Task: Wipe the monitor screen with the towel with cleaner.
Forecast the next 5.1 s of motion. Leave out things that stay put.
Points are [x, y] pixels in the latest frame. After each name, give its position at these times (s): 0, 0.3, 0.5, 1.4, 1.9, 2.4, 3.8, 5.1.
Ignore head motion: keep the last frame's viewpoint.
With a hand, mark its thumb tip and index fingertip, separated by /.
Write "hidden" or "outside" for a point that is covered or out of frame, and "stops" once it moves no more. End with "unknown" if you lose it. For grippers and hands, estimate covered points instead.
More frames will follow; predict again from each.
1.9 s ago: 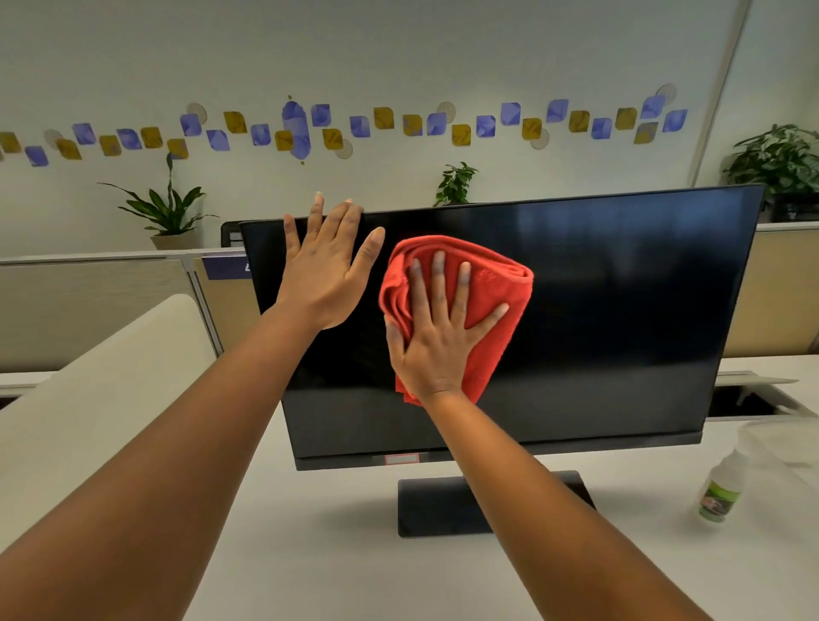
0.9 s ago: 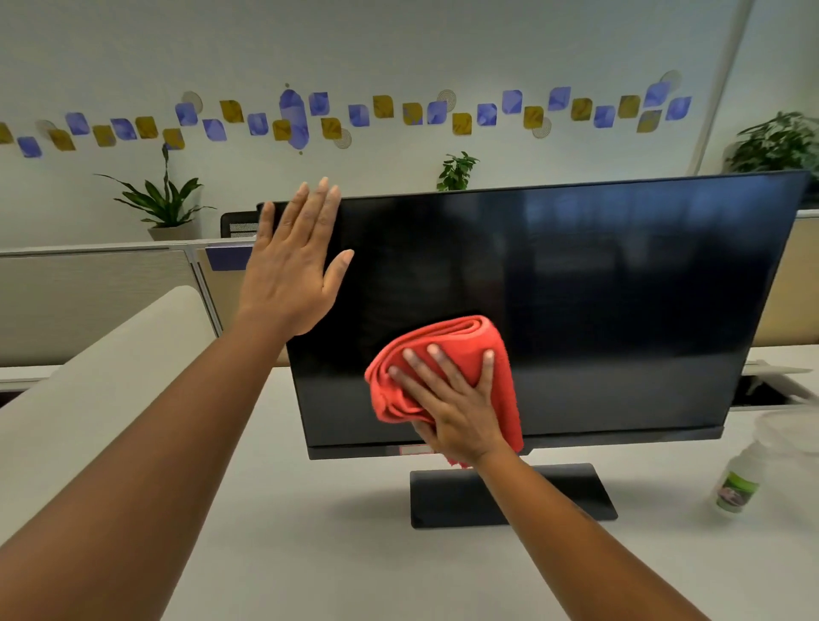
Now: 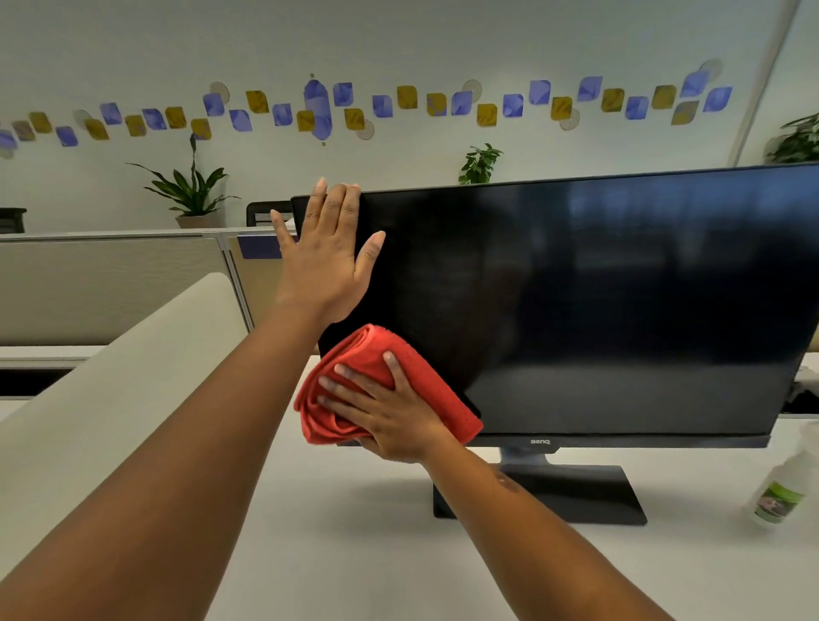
red towel: [381, 388] [406, 423] [458, 431] [581, 381] [615, 388] [775, 308] [791, 262] [742, 253]
left hand: [375, 229]/[352, 180] [377, 232]/[351, 180] [379, 232]/[350, 178] [460, 231]/[425, 164] [477, 232]/[451, 171] [474, 225]/[450, 169] [468, 224]/[450, 167] [342, 216]/[312, 167]
right hand: [361, 432]/[331, 391] [398, 460]/[361, 429] [452, 465]/[412, 438] [550, 403]/[517, 377] [562, 405]/[566, 355] [779, 246]/outside [760, 210]/outside [698, 201]/[777, 176]

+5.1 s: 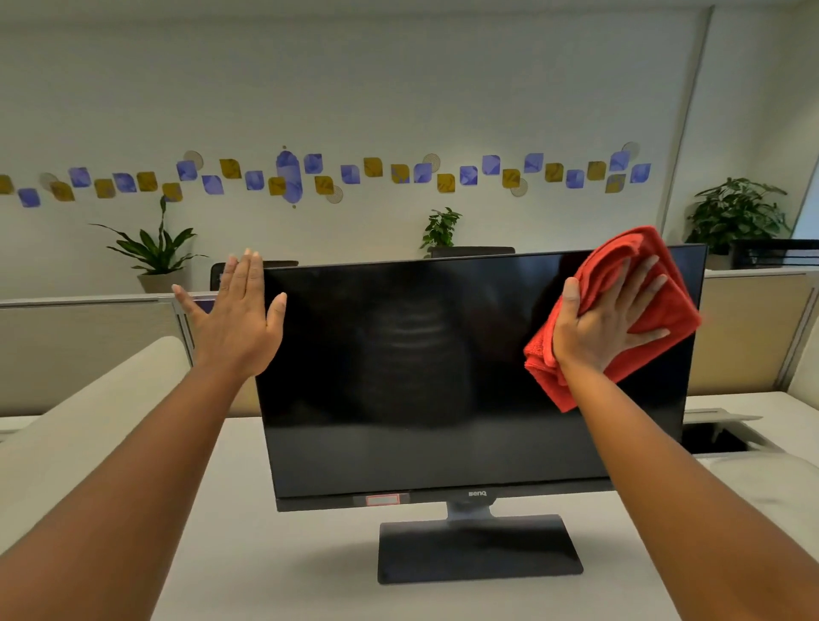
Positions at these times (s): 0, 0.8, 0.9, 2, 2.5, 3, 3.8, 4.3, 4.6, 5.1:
red towel: [614, 315] [344, 321] [329, 325] [348, 431] [344, 472] [481, 437] [507, 433] [378, 331] [327, 381] [402, 407]
left hand: [280, 289]/[254, 247] [255, 262]/[267, 263] [253, 264]/[265, 262] [278, 293]/[260, 254] [287, 322]/[259, 271] [310, 416]/[281, 368] [290, 425]/[254, 386] [277, 434]/[248, 389] [279, 437]/[255, 389] [270, 449]/[251, 384]
right hand: [574, 275]/[632, 255] [282, 323]/[307, 267] [269, 334]/[285, 275] [328, 474]/[292, 428] [329, 511]/[295, 478] [440, 455]/[431, 407] [461, 433]/[472, 388] [322, 348]/[324, 291] [294, 415]/[268, 368] [363, 419]/[349, 374]

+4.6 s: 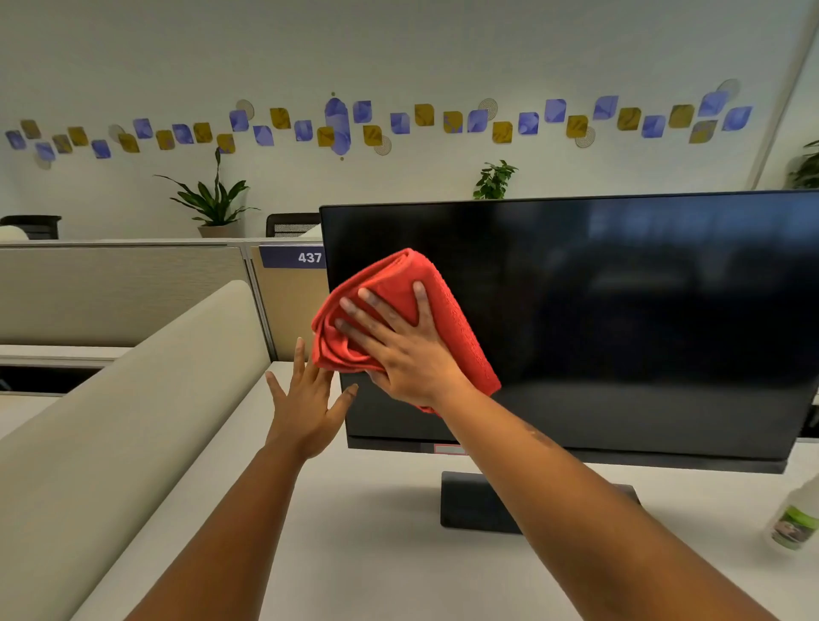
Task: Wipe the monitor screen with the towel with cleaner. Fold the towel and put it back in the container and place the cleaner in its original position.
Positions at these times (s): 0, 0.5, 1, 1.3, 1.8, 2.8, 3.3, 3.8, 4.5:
red towel: [402, 329] [480, 361] [466, 402] [548, 406] [663, 344] [796, 296] [745, 406] [584, 441] [605, 513]
left hand: [356, 381]/[330, 333] [346, 392]/[327, 327] [364, 384]/[349, 327] [357, 385]/[335, 332] [387, 324]/[350, 262] [470, 214]/[454, 183] [477, 228]/[451, 185] [481, 235]/[448, 187] [598, 463]/[582, 371]
right hand: [368, 361]/[344, 313] [437, 371]/[426, 323] [437, 434]/[411, 393] [510, 427]/[501, 379] [611, 314]/[648, 273] [758, 258]/[816, 219] [700, 365]/[765, 356] [555, 434]/[580, 388] [591, 450]/[566, 394]

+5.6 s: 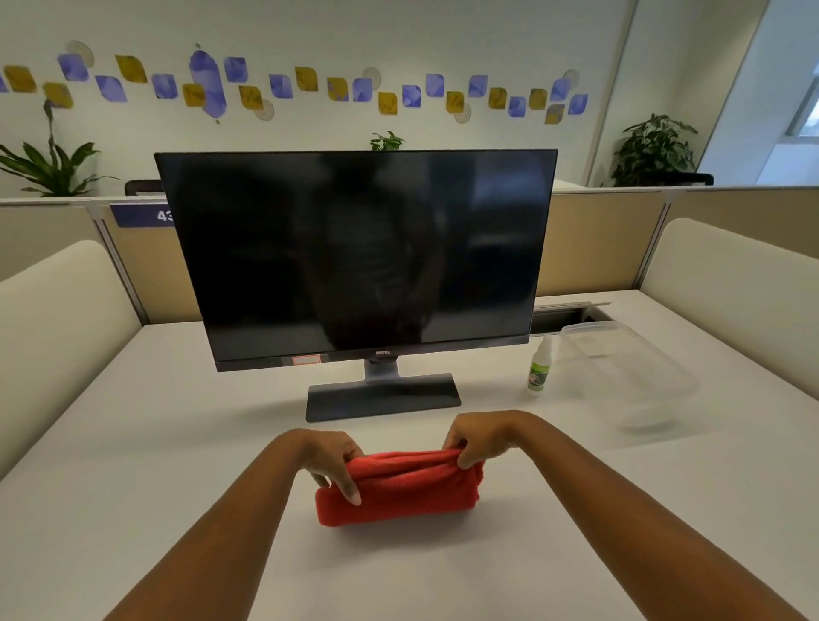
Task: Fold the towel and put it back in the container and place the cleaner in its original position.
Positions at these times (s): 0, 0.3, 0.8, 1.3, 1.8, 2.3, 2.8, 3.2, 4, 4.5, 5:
red towel: [399, 487] [398, 463] [404, 458] [381, 476] [429, 444] [617, 365] [697, 333] [664, 336] [647, 320] stops
small white spray bottle with green label: [540, 366] [540, 366] [540, 366] [540, 366] [540, 366] [540, 366] [540, 366] [540, 366] [540, 366] [539, 364] [578, 304]
left hand: [358, 499]/[368, 481] [362, 449]/[354, 443] [394, 458]/[394, 437] [390, 477]/[395, 429] [404, 427]/[385, 389] [470, 407]/[444, 374] [495, 399]/[467, 371] [490, 397]/[463, 370] [495, 404]/[466, 379] stops
right hand: [455, 461]/[444, 463] [449, 433]/[436, 423] [407, 457]/[400, 433] [400, 489]/[419, 461] [446, 447]/[463, 434] [576, 373]/[585, 371] [643, 338]/[665, 341] [628, 350]/[650, 353] [577, 327]/[579, 320] [534, 369]/[537, 350] [571, 307]/[576, 293]

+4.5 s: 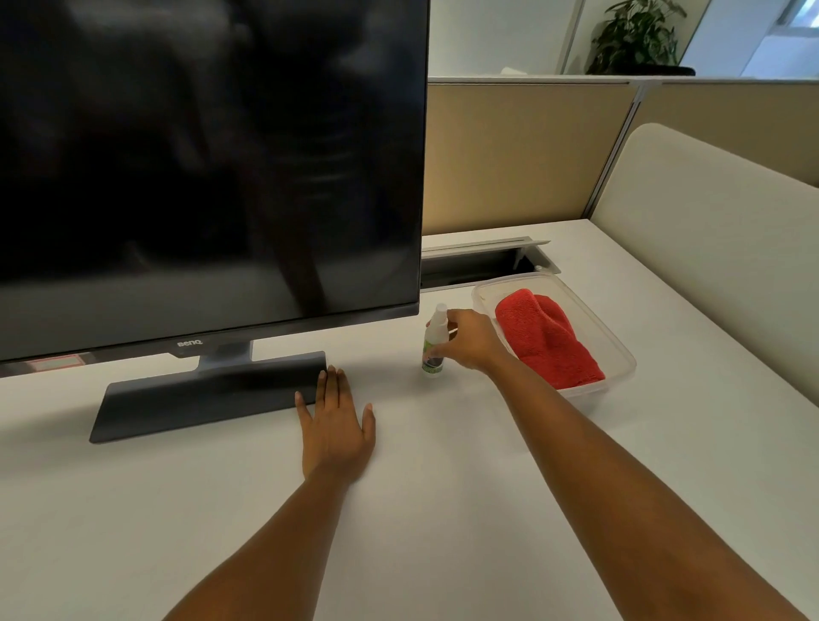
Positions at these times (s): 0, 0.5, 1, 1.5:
small white spray bottle with green label: [435, 341] [487, 258] [498, 293] [497, 301]
right hand: [427, 348]/[438, 319] [476, 263]/[489, 240] [489, 298]/[502, 278] [493, 305]/[503, 283]

